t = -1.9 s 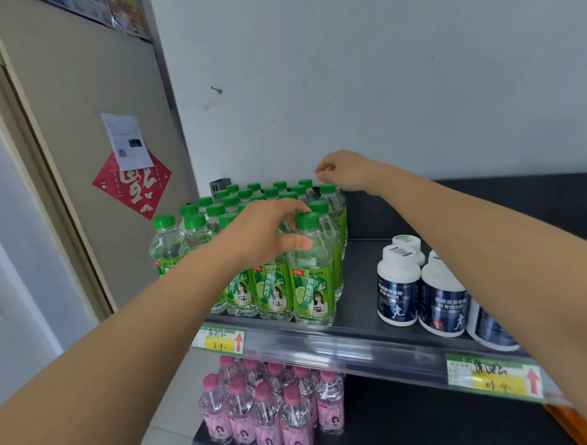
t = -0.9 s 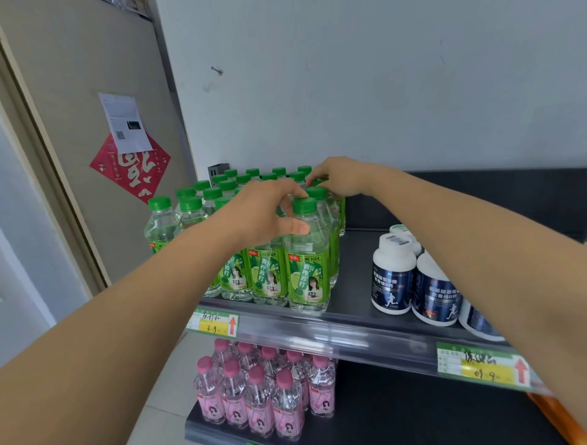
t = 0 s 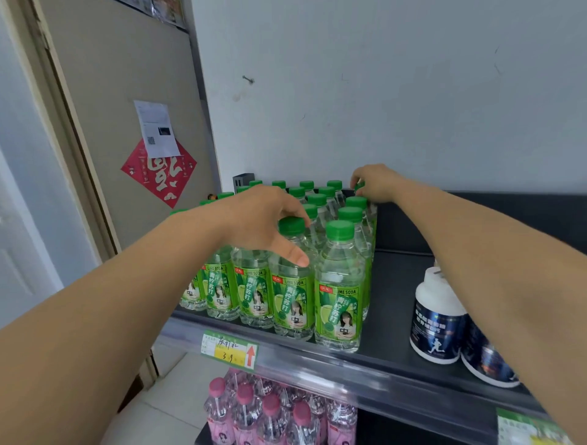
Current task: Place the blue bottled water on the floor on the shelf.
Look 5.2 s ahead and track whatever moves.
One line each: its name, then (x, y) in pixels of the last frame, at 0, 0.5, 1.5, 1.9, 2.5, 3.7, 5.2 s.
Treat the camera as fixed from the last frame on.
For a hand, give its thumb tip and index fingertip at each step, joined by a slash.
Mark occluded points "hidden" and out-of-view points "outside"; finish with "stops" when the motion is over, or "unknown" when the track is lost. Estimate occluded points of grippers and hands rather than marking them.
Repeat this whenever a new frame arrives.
pink-capped water bottle: (341, 424) (341, 424) (341, 424) (341, 424) (341, 424) (339, 426) outside
left hand: (312, 261)/(315, 220) (302, 258)/(306, 212) (292, 253)/(285, 199) (216, 337)/(224, 273) outside outside/(309, 397) outside/(308, 404)
right hand: (357, 190)/(353, 185) (330, 176)/(327, 172) (281, 191)/(275, 179) (249, 260)/(260, 223) outside (329, 425)/(330, 373) (343, 380)/(341, 385)

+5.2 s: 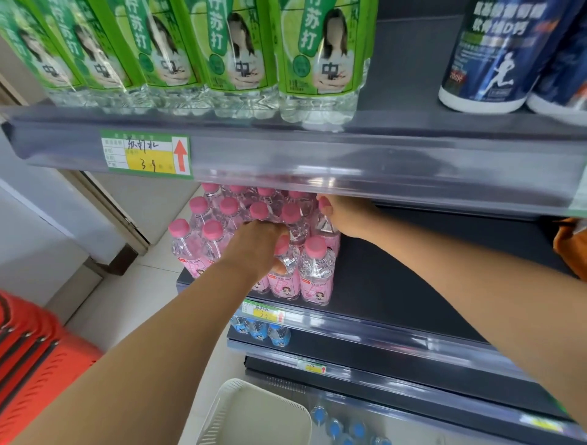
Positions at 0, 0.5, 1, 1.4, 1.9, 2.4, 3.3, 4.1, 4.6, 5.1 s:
blue-capped water bottle: outside outside outside outside outside outside outside outside outside (293, 427)
blue-capped water bottle: (356, 436) (356, 436) (356, 436) (356, 436) (356, 436) (356, 436) (356, 436) (354, 433) (358, 435) (319, 441)
left hand: (287, 269)/(288, 231) (287, 269)/(286, 235) (288, 268)/(286, 235) (288, 271)/(285, 236) (286, 269)/(282, 217) (231, 359)/(231, 336) (312, 431)/(314, 413) outside outside (299, 427)/(293, 407)

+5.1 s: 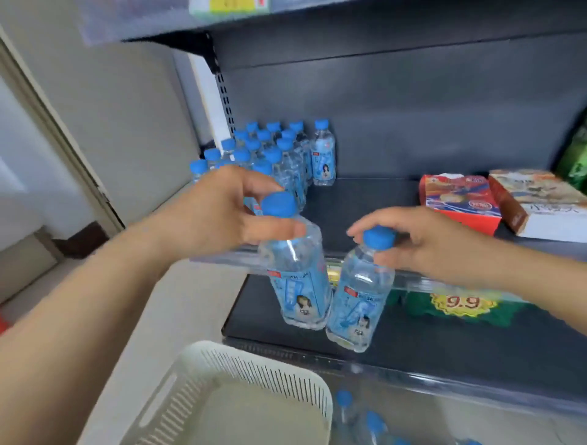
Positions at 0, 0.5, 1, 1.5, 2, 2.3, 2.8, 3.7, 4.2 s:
blue-capped water bottle: (296, 266) (306, 189) (305, 211) (305, 211) (300, 215) stops
blue-capped water bottle: (360, 294) (350, 208) (347, 202) (317, 186) (311, 178) (316, 189) stops
blue-capped water bottle: (373, 427) (373, 427) (373, 427) (373, 427) (373, 427) (373, 427) (373, 427) (379, 435) (381, 396)
blue-capped water bottle: outside outside outside outside outside outside outside outside (425, 406)
left hand: (311, 235)/(296, 223) (324, 156)/(296, 148) (315, 180)/(302, 154) (321, 202)/(298, 156) (317, 201)/(292, 153) (317, 202)/(293, 155) (361, 282)/(352, 255) (365, 426)/(369, 412) (384, 392)/(370, 369)
right hand: (368, 259)/(349, 237) (360, 177)/(335, 163) (339, 219)/(351, 169) (315, 202)/(313, 175) (305, 206)/(313, 173) (313, 209)/(312, 177) (381, 319)/(356, 300) outside/(386, 427) (419, 410)/(411, 379)

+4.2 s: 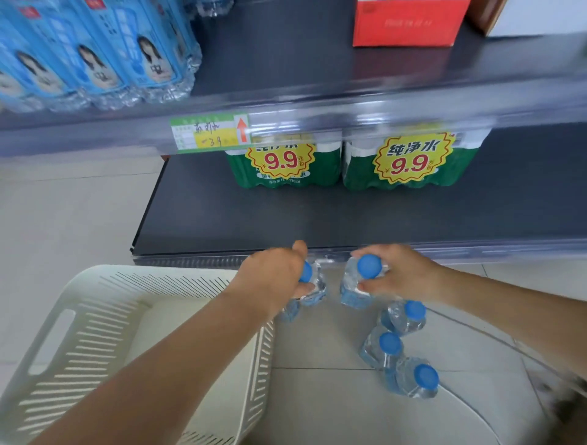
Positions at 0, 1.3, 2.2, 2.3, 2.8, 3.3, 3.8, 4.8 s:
blue-capped water bottle: (310, 281) outside outside outside outside outside outside outside
blue-capped water bottle: (360, 280) outside outside outside outside outside outside outside
left hand: (313, 276)/(297, 255) outside outside outside outside outside outside outside
right hand: (355, 286)/(348, 256) outside (272, 1)/outside outside outside outside outside outside

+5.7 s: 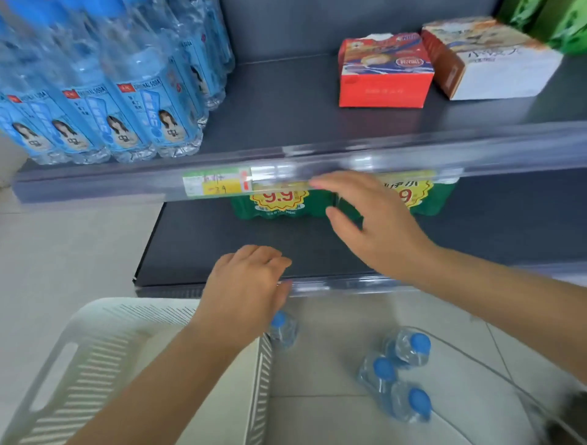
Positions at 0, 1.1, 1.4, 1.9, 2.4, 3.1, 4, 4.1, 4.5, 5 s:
blue-capped water bottle: (283, 328) (316, 328) (307, 282) (158, 19) (197, 36) (178, 40) (168, 33) (170, 35) (176, 59) (176, 59)
blue-capped water bottle: (409, 348) (406, 342) (377, 281) (315, 116) outside (270, 25) (199, 13) (201, 13) hidden hidden
left hand: (284, 286)/(281, 276) (317, 330)/(318, 311) (317, 269)/(312, 254) outside/(175, 5) outside (203, 30)/outside (194, 30)/outside (195, 30)/outside (212, 28)/outside (337, 285)/(334, 255)
right hand: (329, 207)/(309, 180) (401, 336)/(401, 318) (376, 279)/(374, 258) (313, 123)/(319, 103) outside (295, 103)/(291, 42) (234, 105)/(225, 62) (235, 106)/(226, 61) (271, 111)/(253, 65) (371, 296)/(352, 281)

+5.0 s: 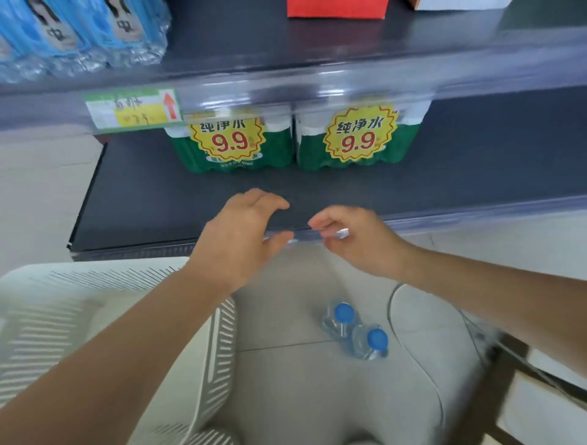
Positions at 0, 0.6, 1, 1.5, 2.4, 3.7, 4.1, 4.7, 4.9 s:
blue-capped water bottle: (340, 320) (348, 322) (312, 316) (162, 187) outside outside outside outside outside
blue-capped water bottle: (370, 342) (363, 341) (364, 314) (278, 182) outside hidden hidden outside outside
left hand: (291, 230)/(288, 199) (337, 335)/(348, 292) (324, 323)/(304, 289) (222, 182)/(174, 180) outside outside outside outside outside
right hand: (328, 240)/(308, 227) (372, 357)/(361, 323) (369, 319)/(371, 300) (301, 194)/(337, 174) outside unknown

